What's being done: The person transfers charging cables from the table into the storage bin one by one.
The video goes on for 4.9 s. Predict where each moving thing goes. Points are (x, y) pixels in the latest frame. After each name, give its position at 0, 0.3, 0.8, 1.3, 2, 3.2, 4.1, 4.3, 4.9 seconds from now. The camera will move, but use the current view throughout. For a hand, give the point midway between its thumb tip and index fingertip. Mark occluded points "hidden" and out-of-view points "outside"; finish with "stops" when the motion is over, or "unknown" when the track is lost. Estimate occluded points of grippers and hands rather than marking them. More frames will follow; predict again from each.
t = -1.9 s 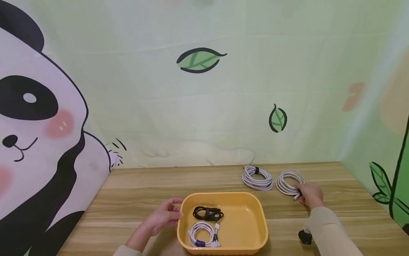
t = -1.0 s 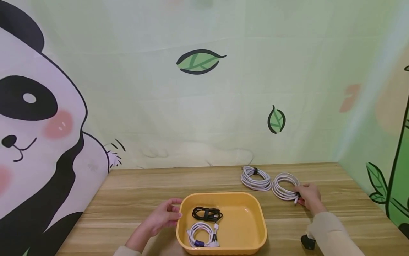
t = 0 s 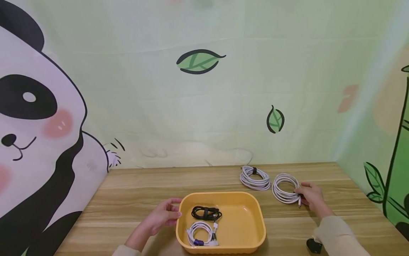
coiled white cable with black strap: (286, 188) (287, 189) (287, 191) (287, 192) (288, 194) (281, 187) (273, 184) (271, 184) (263, 185)
right hand: (288, 183) (288, 184) (288, 185) (288, 187) (286, 189) (282, 179) (275, 175) (274, 175) (266, 176)

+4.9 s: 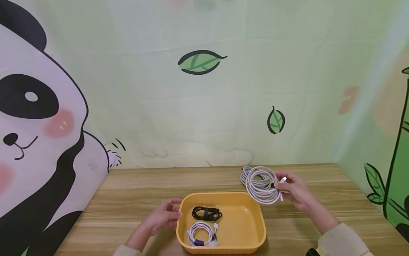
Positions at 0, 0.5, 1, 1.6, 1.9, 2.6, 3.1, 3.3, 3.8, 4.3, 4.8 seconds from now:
coiled white cable with black strap: (263, 186) (257, 190) (252, 195) (247, 201) (244, 205) (238, 215) (235, 221) (234, 223) (233, 227) (231, 230) (230, 231)
right hand: (266, 176) (259, 179) (255, 184) (249, 188) (246, 191) (239, 198) (236, 202) (235, 204) (232, 207) (230, 210) (228, 210)

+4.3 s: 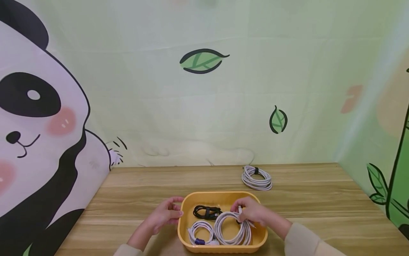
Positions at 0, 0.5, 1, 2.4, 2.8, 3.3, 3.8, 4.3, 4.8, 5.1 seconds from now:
right hand: (231, 210) (230, 209) (228, 208) (235, 190) (239, 183) (250, 177) (257, 176) (260, 174) stops

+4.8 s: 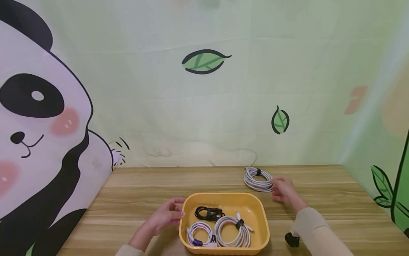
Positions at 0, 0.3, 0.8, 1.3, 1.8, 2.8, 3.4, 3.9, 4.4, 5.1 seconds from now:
coiled white cable with black strap: (259, 179) (259, 179) (259, 179) (259, 179) (259, 181) (258, 188) (259, 189) (260, 189) stops

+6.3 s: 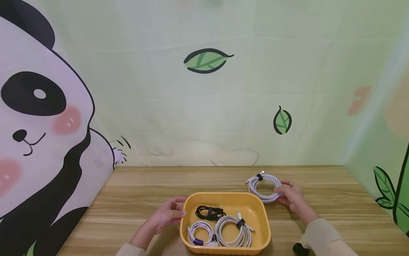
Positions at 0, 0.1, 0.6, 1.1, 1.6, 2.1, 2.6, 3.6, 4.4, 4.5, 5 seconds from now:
coiled white cable with black strap: (265, 188) (265, 186) (264, 182) (258, 183) (251, 190) (250, 199) (246, 208) (243, 216) stops
right hand: (268, 181) (269, 180) (268, 176) (263, 175) (254, 178) (250, 182) (244, 189) (239, 194) stops

